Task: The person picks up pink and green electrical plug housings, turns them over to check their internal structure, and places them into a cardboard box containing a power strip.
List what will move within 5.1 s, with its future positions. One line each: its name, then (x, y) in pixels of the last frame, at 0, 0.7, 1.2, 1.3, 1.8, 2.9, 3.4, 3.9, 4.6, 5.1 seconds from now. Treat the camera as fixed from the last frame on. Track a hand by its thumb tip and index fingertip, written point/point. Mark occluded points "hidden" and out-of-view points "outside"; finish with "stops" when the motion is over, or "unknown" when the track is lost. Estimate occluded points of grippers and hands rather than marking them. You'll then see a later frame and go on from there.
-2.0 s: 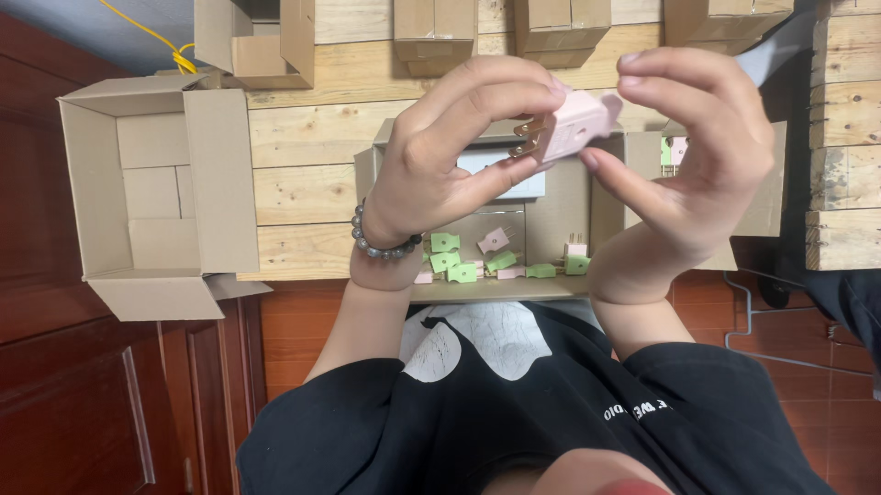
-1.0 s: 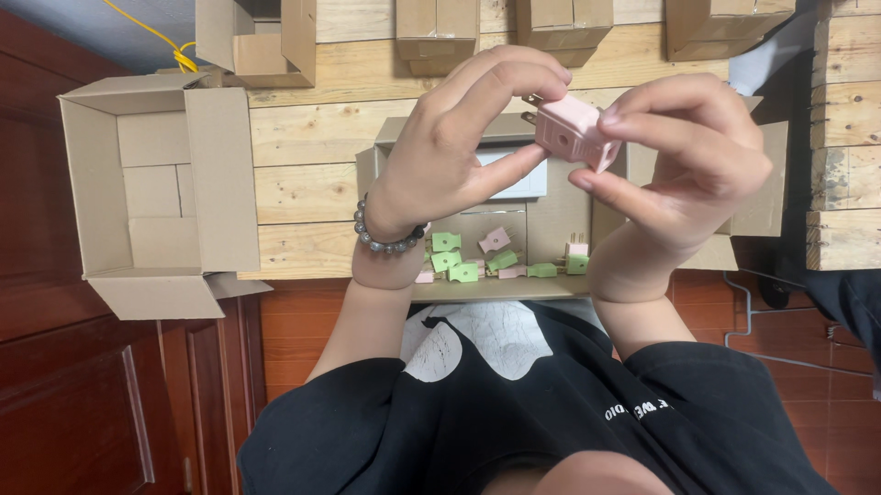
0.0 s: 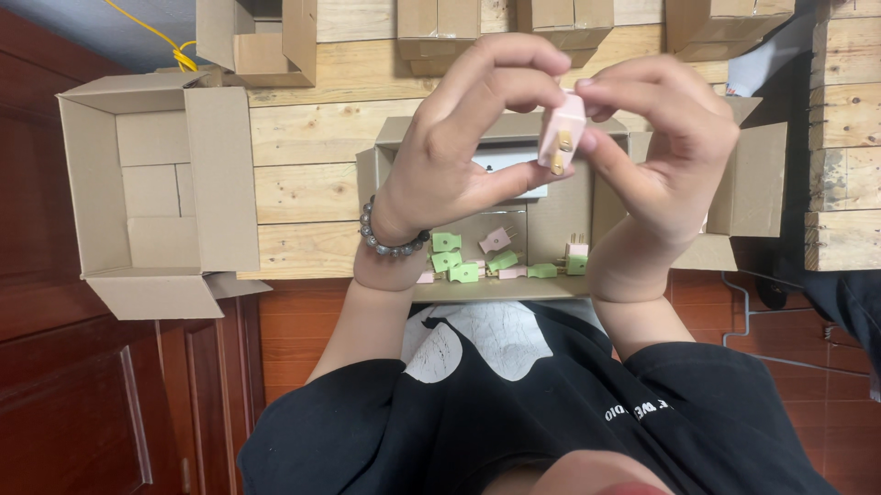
pink electrical plug: (563, 132) (585, 123) (592, 148) (590, 136) (571, 137) (568, 140) (570, 143) (569, 136) (561, 140) (575, 137)
left hand: (571, 161)/(561, 108) (541, 124)/(556, 90) (550, 178)/(542, 109) (552, 162)/(549, 98) (560, 125)/(579, 89) (540, 147)/(544, 84) (539, 159)/(530, 85) (545, 163)/(527, 82) (564, 159)/(575, 103) (574, 175)/(568, 96)
right hand: (571, 133)/(579, 94) (586, 175)/(623, 96) (621, 174)/(609, 131) (605, 177)/(618, 107) (547, 185)/(584, 143) (577, 182)/(626, 112) (585, 190)/(619, 114) (577, 172)/(611, 110) (584, 157)/(607, 90) (580, 164)/(605, 114)

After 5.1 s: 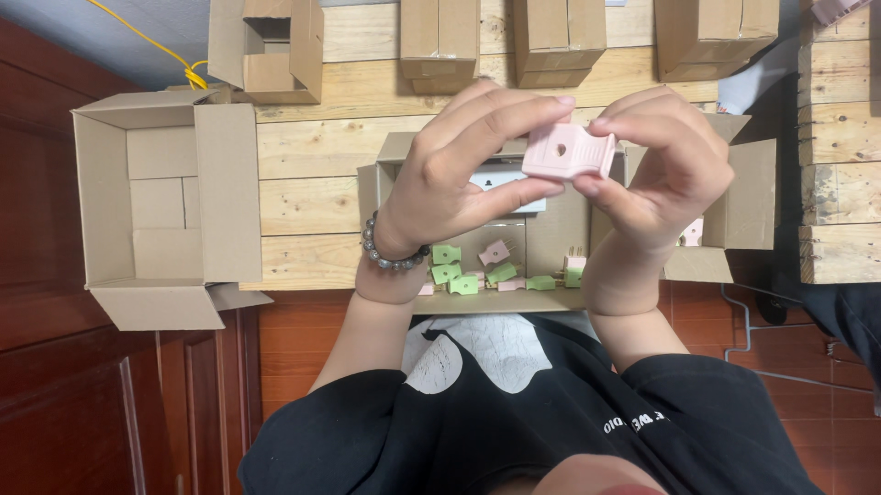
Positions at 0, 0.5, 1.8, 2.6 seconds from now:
pink electrical plug: (567, 151) (558, 148) (503, 147) hidden
left hand: (566, 187)/(559, 113) (551, 161)/(555, 106) (517, 177)/(472, 173) (496, 180)/(485, 171)
right hand: (572, 176)/(595, 130) (567, 167)/(588, 131) (525, 180)/(544, 142) (519, 200)/(523, 166)

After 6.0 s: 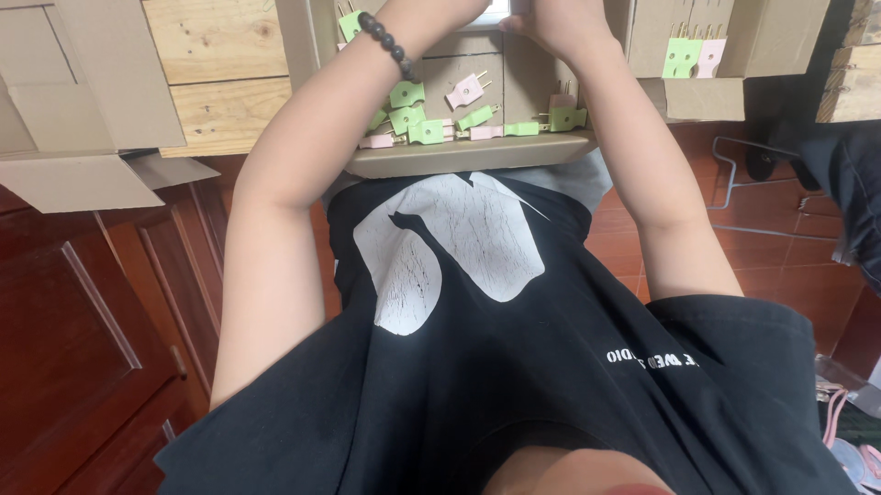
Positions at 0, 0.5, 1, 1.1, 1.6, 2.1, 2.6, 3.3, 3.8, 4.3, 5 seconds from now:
pink electrical plug: hidden hidden hidden (490, 28) (562, 159) (703, 74) (708, 78) (698, 90) (698, 90) hidden hidden
green electrical plug: (476, 117) (476, 117) (476, 117) (476, 117) (476, 117) (476, 117) (476, 117) (476, 117) (482, 104) (546, 134) hidden

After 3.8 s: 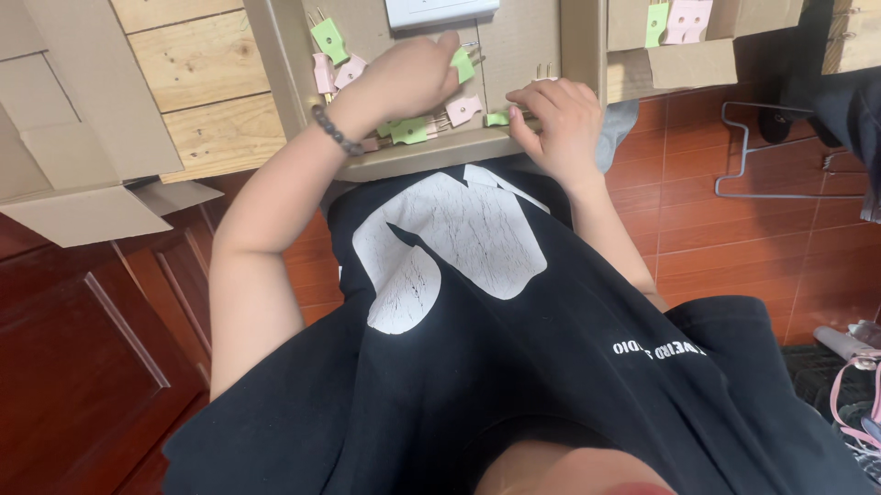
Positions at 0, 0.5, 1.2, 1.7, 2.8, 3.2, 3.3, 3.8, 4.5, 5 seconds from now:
green electrical plug: (461, 65) outside hidden hidden hidden hidden hidden hidden hidden hidden
left hand: (449, 76)/(445, 71) (485, 52)/outside outside outside outside outside outside outside outside outside
right hand: (509, 108)/(509, 106) (495, 28)/outside outside outside outside outside outside outside outside outside

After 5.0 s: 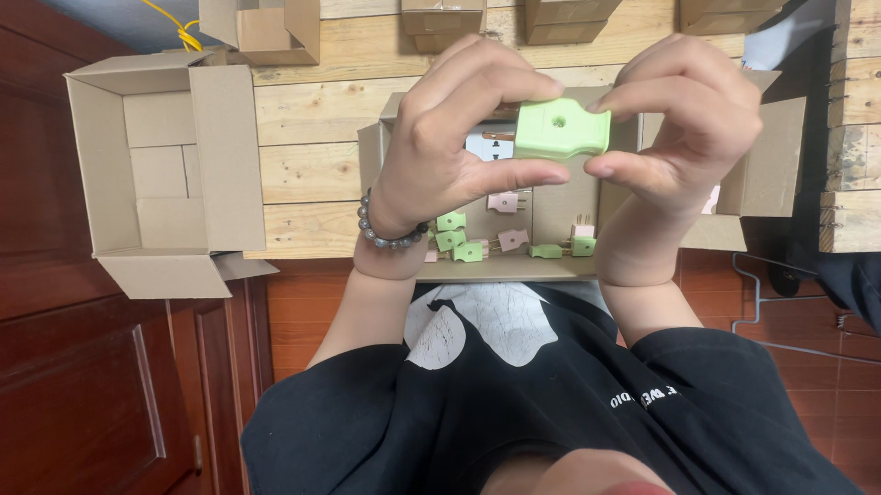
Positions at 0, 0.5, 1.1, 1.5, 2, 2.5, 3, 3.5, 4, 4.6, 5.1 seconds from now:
green electrical plug: (562, 129) (566, 116) (567, 141) (575, 113) (556, 124) (574, 123) (569, 125) (587, 117) (551, 123) (542, 130) (539, 132)
left hand: (571, 180)/(549, 99) (557, 129)/(564, 99) (556, 185)/(516, 142) (562, 149)/(543, 88) (572, 161)/(562, 108) (561, 175)/(542, 96) (552, 137)/(549, 106) (566, 150)/(560, 97) (560, 155)/(548, 104) (571, 156)/(562, 86) (563, 193)/(536, 110)
right hand: (583, 170)/(593, 111) (548, 175)/(579, 130) (597, 166)/(600, 123) (596, 138)/(615, 82) (557, 117)/(562, 74) (598, 156)/(606, 101) (581, 143)/(611, 110) (613, 133)/(627, 93) (585, 132)/(600, 67) (568, 163)/(587, 101) (561, 157)/(567, 103)

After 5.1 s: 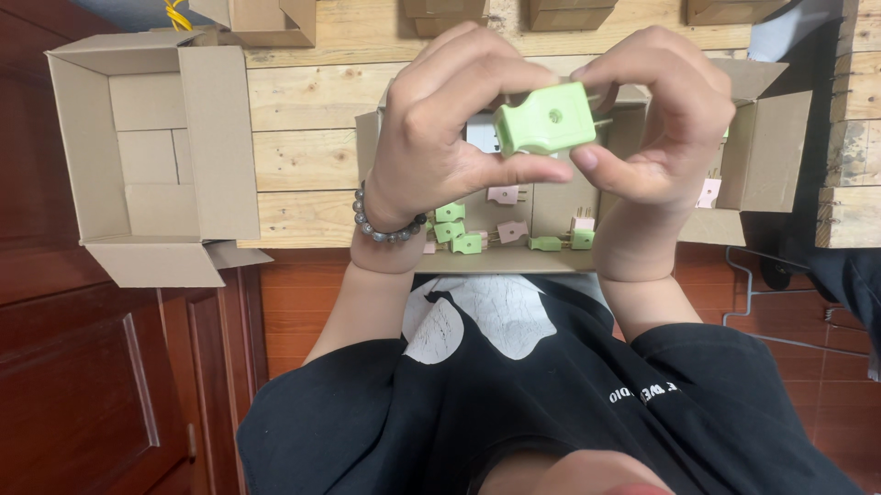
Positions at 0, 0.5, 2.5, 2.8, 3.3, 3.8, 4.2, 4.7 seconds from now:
green electrical plug: (546, 118) (517, 78) hidden hidden (538, 147) (736, 163) (713, 174) hidden
left hand: (572, 182)/(545, 95) (520, 106)/(480, 90) (523, 109)/(536, 102) (510, 115)/(524, 107) (543, 167)/(545, 140) (541, 235)/(543, 202) (540, 234)/(543, 207) (513, 203)/(524, 188)
right hand: (568, 146)/(574, 89) (539, 105)/(581, 65) (535, 145)/(549, 122) (532, 145)/(539, 100) (542, 167)/(534, 134) (724, 169)/(760, 172) (710, 166)/(704, 160) unknown

